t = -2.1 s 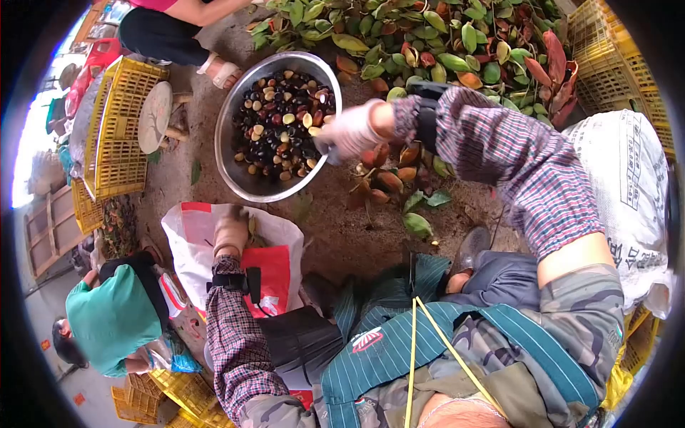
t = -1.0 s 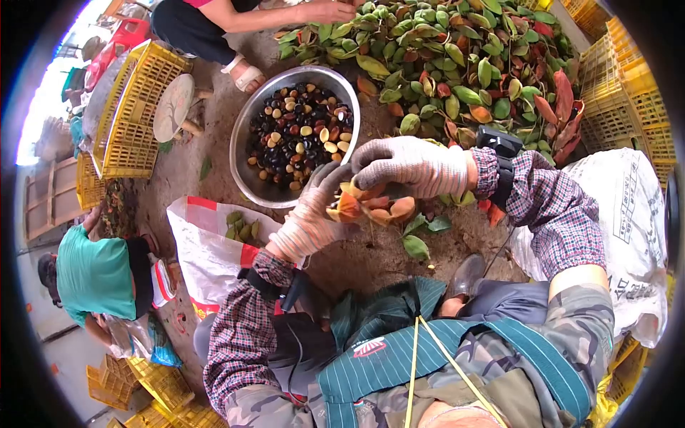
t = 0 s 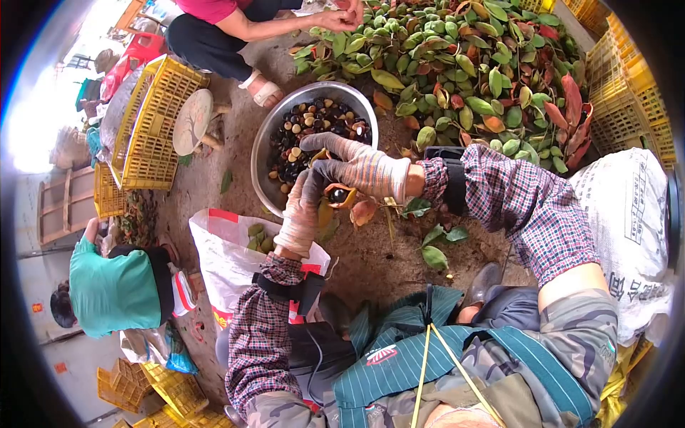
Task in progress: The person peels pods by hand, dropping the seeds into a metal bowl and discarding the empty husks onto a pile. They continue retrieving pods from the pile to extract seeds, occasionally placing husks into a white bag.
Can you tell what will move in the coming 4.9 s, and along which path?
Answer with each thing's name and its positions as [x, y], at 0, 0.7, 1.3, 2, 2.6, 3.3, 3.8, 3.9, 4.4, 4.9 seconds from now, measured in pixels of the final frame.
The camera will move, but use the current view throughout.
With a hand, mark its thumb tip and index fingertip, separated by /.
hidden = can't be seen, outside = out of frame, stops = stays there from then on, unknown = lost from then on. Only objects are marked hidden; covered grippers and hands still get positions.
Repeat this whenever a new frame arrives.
cluster of small orange pods: [342, 201] [338, 205] [329, 193] [320, 195] [306, 193] [262, 165] [267, 154] [266, 152] [289, 134] [288, 143]
left hand: [322, 176]/[330, 168] [318, 206]/[318, 185] [316, 178]/[327, 176] [307, 179]/[304, 175] [284, 183]/[310, 184] [265, 160]/[252, 154] [274, 157]/[250, 154] [275, 156]/[254, 149] [302, 156]/[282, 135] [292, 153]/[277, 136]
right hand: [316, 170]/[306, 152] [320, 199]/[314, 190] [320, 150]/[317, 138] [309, 193]/[309, 179] [322, 147]/[307, 137] [286, 148]/[277, 157] [303, 144]/[282, 142] [294, 142]/[278, 143] [277, 157]/[258, 143] [284, 155]/[270, 149]

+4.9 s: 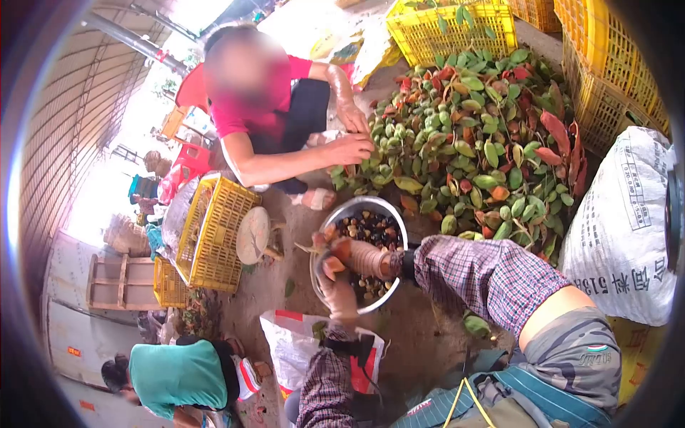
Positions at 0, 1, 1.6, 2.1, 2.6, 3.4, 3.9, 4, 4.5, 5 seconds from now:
cluster of small orange pods: [334, 257] [344, 275] [341, 282] [353, 284] [342, 280] [359, 301] [362, 299] [358, 301] [361, 301] [367, 309]
left hand: [338, 264]/[326, 252] [340, 283]/[333, 267] [324, 274]/[329, 268] [357, 293]/[355, 281] [338, 283]/[337, 275] [343, 287]/[339, 272] [328, 277]/[342, 273] [332, 278]/[344, 273] [345, 293]/[336, 274] [361, 292]/[359, 283]
right hand: [333, 264]/[322, 261] [333, 272]/[318, 249] [339, 264]/[331, 261] [340, 251]/[329, 262] [347, 284]/[325, 259] [329, 281]/[325, 271] [336, 272]/[329, 272] [336, 275]/[331, 274] [345, 290]/[331, 271] [362, 286]/[339, 282]

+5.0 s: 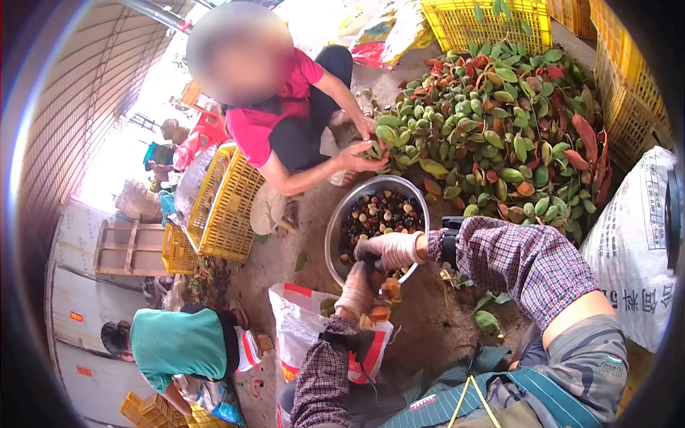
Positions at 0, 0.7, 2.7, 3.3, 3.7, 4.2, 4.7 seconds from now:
cluster of small orange pods: [382, 291] [389, 292] [360, 280] [354, 268] [310, 263] hidden hidden
left hand: [378, 273]/[376, 264] [377, 264]/[392, 265] [339, 264]/[352, 247] [334, 248]/[340, 248] [288, 245]/[297, 246] [306, 355]/[304, 353] [321, 294]/[320, 291]
right hand: [380, 266]/[357, 260] [390, 268]/[368, 266] [352, 272]/[338, 263] [393, 252]/[383, 238] [405, 255]/[399, 250] [406, 255]/[398, 250] [410, 257]/[399, 254]

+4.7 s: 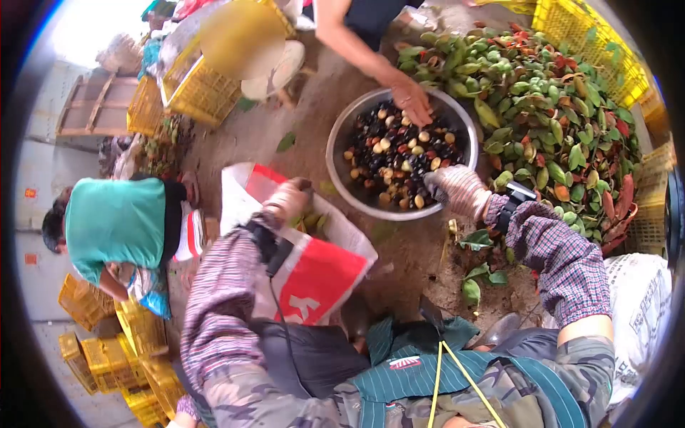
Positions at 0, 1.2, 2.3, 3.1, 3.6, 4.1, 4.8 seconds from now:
cluster of large red pods: [618, 212] [618, 212] [626, 176] [420, 124] [423, 137] [425, 165] [425, 169]
white woven sack with black lettering: [636, 310] [626, 327] [649, 327] stops
left hand: [309, 192]/[308, 188] [244, 139]/[274, 114] [449, 100]/[451, 95] [384, 132]/[415, 120] [440, 148]/[385, 127] [398, 154]/[405, 152] [398, 157]/[414, 149]

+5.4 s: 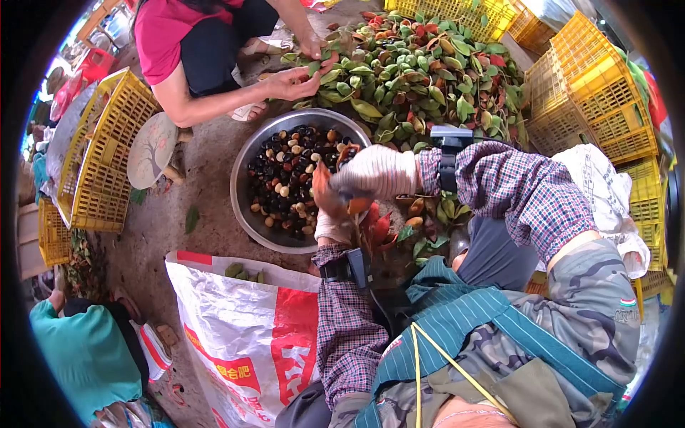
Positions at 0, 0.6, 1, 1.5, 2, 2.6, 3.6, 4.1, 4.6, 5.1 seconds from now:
cluster of large red pods: [345, 195] [358, 188] [366, 183] [344, 195] [329, 205] [347, 194] [321, 193] [308, 182] [342, 160] [328, 176]
left hand: [321, 190]/[332, 178] [322, 170]/[335, 148] [331, 168]/[317, 156] [308, 183]/[307, 170] [279, 201]/[286, 174] [326, 167]/[324, 150] [303, 189]/[305, 178] [302, 186]/[281, 171] [354, 168]/[286, 159] [329, 172]/[285, 177]
right hand: [352, 202]/[340, 194] [353, 181]/[331, 150] [342, 182]/[327, 168] [331, 169]/[324, 153] [352, 199]/[341, 158] [364, 194]/[358, 169] [333, 146]/[326, 130] [329, 155]/[321, 158] [344, 148]/[339, 143] [348, 166]/[335, 160]

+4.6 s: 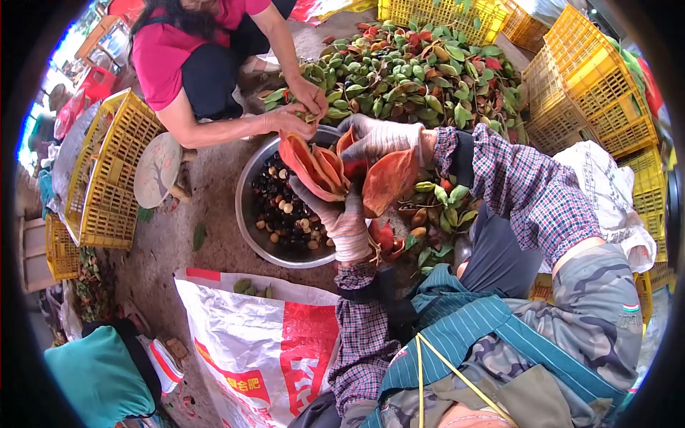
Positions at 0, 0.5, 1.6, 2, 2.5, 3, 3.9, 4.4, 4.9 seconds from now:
cluster of large red pods: [342, 177] [330, 192] [311, 199] [305, 209] [342, 202] [328, 210] [318, 211] [312, 212] [312, 208]
left hand: [355, 184]/[288, 178] [330, 189]/[288, 194] [342, 203]/[335, 186] [375, 197]/[377, 174] [313, 188]/[318, 178] [310, 188]/[303, 175] [306, 195]/[302, 194] [295, 206]/[287, 199] [313, 207]/[290, 188]
right hand: [343, 164]/[339, 159] [349, 181]/[336, 176] [362, 208]/[360, 233] [358, 179]/[345, 170] [341, 177]/[311, 147] [321, 182]/[311, 175] [313, 195]/[307, 182] [327, 189]/[309, 182] [315, 199]/[292, 198]

